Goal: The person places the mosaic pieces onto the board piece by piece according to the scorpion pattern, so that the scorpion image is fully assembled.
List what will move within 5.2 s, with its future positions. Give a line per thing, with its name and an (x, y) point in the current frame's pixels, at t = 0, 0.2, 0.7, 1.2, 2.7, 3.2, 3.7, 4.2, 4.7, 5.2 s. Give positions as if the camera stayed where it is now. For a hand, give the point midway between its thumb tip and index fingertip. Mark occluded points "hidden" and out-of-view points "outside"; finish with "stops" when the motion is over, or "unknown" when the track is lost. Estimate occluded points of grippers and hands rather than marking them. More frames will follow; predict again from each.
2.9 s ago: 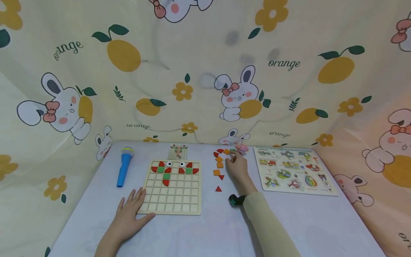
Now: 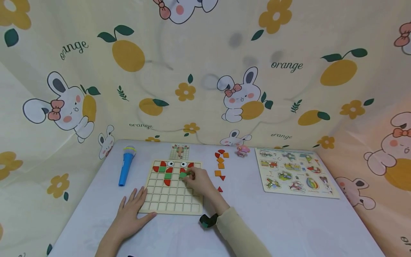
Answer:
red quarter-circle tile: (217, 155) (217, 155) (217, 155) (217, 155) (217, 155) (217, 155) (217, 154) (204, 163) (186, 182) (185, 185)
right hand: (188, 176) (188, 176) (188, 176) (187, 177) (231, 166) (222, 155) (220, 155) (206, 164) (189, 182) (188, 185)

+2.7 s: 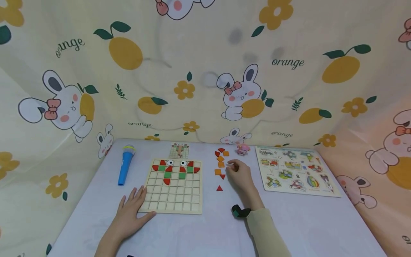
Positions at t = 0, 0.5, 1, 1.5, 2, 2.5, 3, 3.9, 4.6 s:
red quarter-circle tile: (217, 153) (217, 153) (216, 153) (203, 162) (186, 181) (184, 184) (183, 183) stops
right hand: (231, 165) (222, 153) (220, 154) (206, 163) (189, 182) (188, 184) (188, 181) stops

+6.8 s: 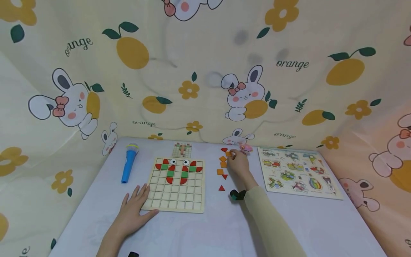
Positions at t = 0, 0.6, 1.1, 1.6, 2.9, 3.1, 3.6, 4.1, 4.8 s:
orange square tile: (228, 154) (228, 154) (224, 156) (192, 165) (178, 168) stops
right hand: (233, 154) (233, 155) (229, 158) (198, 165) (184, 167) (187, 166) (212, 163) (224, 171) (225, 172)

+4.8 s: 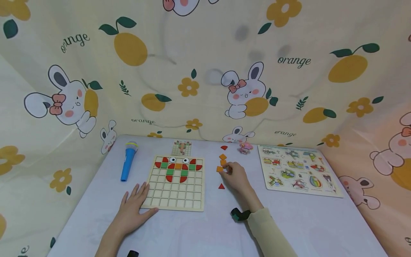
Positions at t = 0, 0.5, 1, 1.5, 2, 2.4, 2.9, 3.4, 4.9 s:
orange square tile: (220, 169) (215, 168) (188, 171) (181, 172) (177, 172) stops
right hand: (225, 170) (220, 169) (194, 172) (186, 173) (182, 173) (182, 173) (192, 169) (224, 163) (228, 165)

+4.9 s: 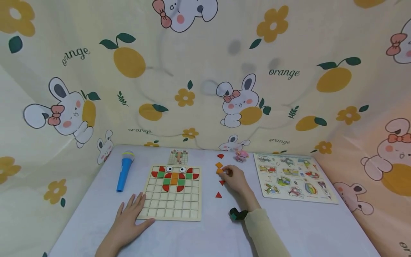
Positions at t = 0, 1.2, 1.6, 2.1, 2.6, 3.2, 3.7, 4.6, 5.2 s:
orange square tile: (220, 171) (177, 183) (174, 188) stops
right hand: (224, 172) (183, 185) (179, 188) (178, 188) (178, 188) (192, 179) (221, 166) (224, 165) (220, 169)

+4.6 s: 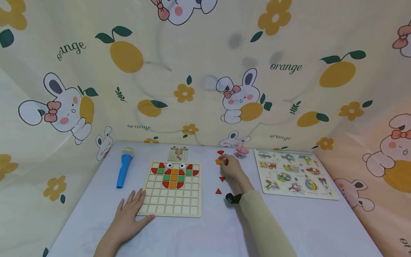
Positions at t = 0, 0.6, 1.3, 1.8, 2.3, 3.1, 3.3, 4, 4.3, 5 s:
orange square tile: (219, 161) (216, 165) (177, 186) (172, 192) stops
right hand: (224, 162) (220, 166) (182, 187) (177, 193) stops

